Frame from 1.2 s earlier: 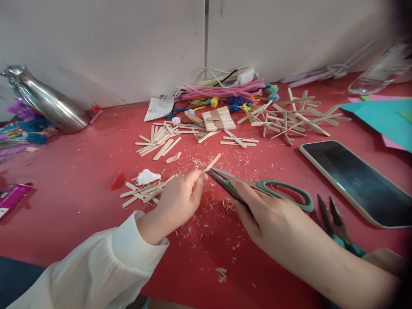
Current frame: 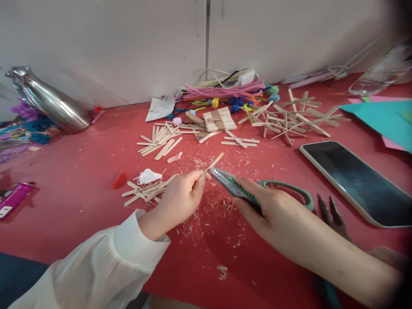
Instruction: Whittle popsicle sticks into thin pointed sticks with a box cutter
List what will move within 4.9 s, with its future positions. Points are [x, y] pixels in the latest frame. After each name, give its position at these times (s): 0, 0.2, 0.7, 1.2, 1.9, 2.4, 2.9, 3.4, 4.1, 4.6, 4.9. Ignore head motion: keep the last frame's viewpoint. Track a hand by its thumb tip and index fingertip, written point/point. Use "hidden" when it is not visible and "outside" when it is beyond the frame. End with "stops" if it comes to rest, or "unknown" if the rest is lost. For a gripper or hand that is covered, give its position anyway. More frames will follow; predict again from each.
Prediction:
wooden popsicle stick: [211, 166] [211, 166] [206, 163] [208, 163] [211, 176] [211, 173] [218, 183] [213, 183] [217, 184] [228, 193] [228, 195]
green box cutter: [247, 196] [248, 195] [248, 201] [247, 197] [241, 201] [241, 199] [257, 176] [253, 183] [253, 180] [258, 174] [262, 172]
left hand: [206, 177]/[206, 187] [206, 177]/[207, 186] [198, 172]/[200, 182] [202, 175]/[206, 178] [207, 183]/[194, 196] [205, 180]/[193, 196] [213, 188]/[214, 202] [214, 184]/[205, 201] [221, 191]/[213, 205] [222, 198]/[219, 215] [226, 202]/[220, 219]
right hand: [241, 197]/[228, 187] [239, 196]/[226, 187] [231, 198]/[232, 209] [232, 195]/[222, 188] [263, 213]/[229, 187] [266, 211]/[230, 183] [236, 181]/[250, 192] [236, 185]/[250, 199] [233, 186]/[244, 198] [238, 183]/[249, 191] [239, 175]/[252, 189]

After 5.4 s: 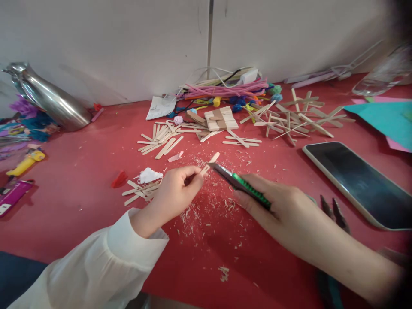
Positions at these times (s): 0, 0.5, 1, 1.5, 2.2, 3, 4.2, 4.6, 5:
wooden popsicle stick: [207, 167] [210, 166] [211, 169] [211, 175] [210, 172] [215, 180] [203, 164] [207, 167] [202, 164]
green box cutter: [248, 189] [244, 195] [243, 197] [241, 200] [244, 196] [251, 193] [245, 194] stops
left hand: [204, 175]/[200, 189] [206, 176]/[206, 187] [206, 180]/[202, 194] [207, 182]/[196, 198] [205, 176]/[193, 194] [226, 193]/[225, 197] [205, 176]/[203, 184] [207, 180]/[204, 187] [205, 176]/[202, 184]
right hand: [238, 191]/[234, 192] [256, 201]/[239, 190] [267, 207]/[239, 186] [270, 207]/[237, 184] [276, 202]/[244, 180] [234, 194]/[239, 206] [242, 195]/[235, 200] [241, 197]/[240, 208] [239, 198]/[243, 211]

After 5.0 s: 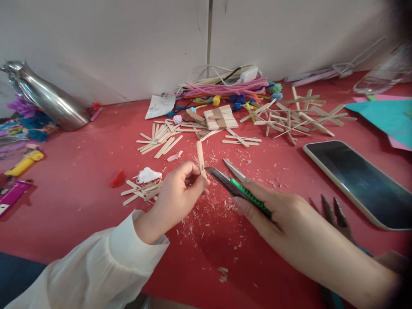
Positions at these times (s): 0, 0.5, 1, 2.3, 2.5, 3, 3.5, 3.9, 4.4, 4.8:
right hand: [239, 198]/[243, 211] [238, 198]/[239, 210] [238, 199]/[237, 209] [240, 201]/[239, 208] [248, 202]/[238, 194] [237, 199]/[234, 206] [239, 201]/[232, 206] [239, 199]/[239, 208] stops

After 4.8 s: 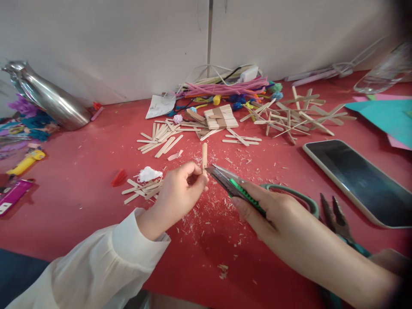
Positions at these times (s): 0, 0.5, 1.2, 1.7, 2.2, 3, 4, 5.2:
right hand: [237, 198]/[239, 209] [237, 199]/[235, 207] [238, 198]/[235, 205] [243, 196]/[239, 196] [239, 199]/[237, 205] [244, 198]/[240, 202] [234, 198]/[236, 205] [236, 192]/[244, 205]

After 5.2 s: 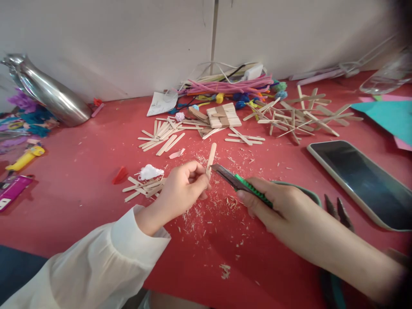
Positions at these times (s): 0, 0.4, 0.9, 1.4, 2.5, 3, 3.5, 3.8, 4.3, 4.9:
wooden popsicle stick: [210, 164] [209, 162] [218, 167] [228, 184] [233, 168] [228, 172] [230, 175] [212, 164] [211, 165] [211, 168]
green box cutter: [250, 191] [252, 192] [264, 178] [267, 173] [275, 167] [262, 174] [267, 168] [256, 187] stops
left hand: [209, 176]/[206, 182] [210, 175]/[207, 181] [215, 181]/[209, 187] [223, 186]/[211, 197] [238, 174]/[241, 181] [224, 161]/[227, 174] [223, 165]/[217, 182] [210, 159]/[208, 176] [206, 158]/[204, 172] [206, 159]/[200, 173]
right hand: [239, 192]/[247, 205] [237, 192]/[249, 210] [245, 178]/[258, 194] [245, 176]/[257, 185] [249, 168]/[256, 168] [237, 181]/[249, 181] [244, 173]/[259, 180] [250, 190]/[242, 175] [250, 190]/[242, 177] [251, 191]/[246, 179]

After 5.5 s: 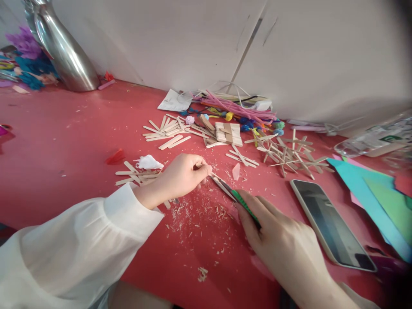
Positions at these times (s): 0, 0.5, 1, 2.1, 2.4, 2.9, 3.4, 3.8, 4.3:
wooden popsicle stick: [214, 177] [215, 173] [217, 165] [224, 165] [224, 165] [222, 165] [220, 163] [223, 164] [224, 167]
green box cutter: [244, 204] [248, 203] [246, 205] [248, 205] [248, 202] [247, 202] [248, 202] [248, 202] [256, 193]
left hand: [211, 168]/[204, 181] [212, 166]/[207, 177] [215, 161]/[210, 176] [218, 172]/[217, 178] [222, 173]/[219, 182] [221, 172]/[218, 182] [220, 168]/[217, 177] [222, 172]/[218, 179] [225, 177]/[221, 180]
right hand: [248, 208]/[239, 195] [238, 203]/[233, 196] [236, 195]/[235, 211] [237, 196]/[238, 210] [238, 199]/[235, 200] [236, 201]/[234, 202] [238, 200]/[235, 199] [238, 198]/[234, 197] [241, 190]/[243, 193]

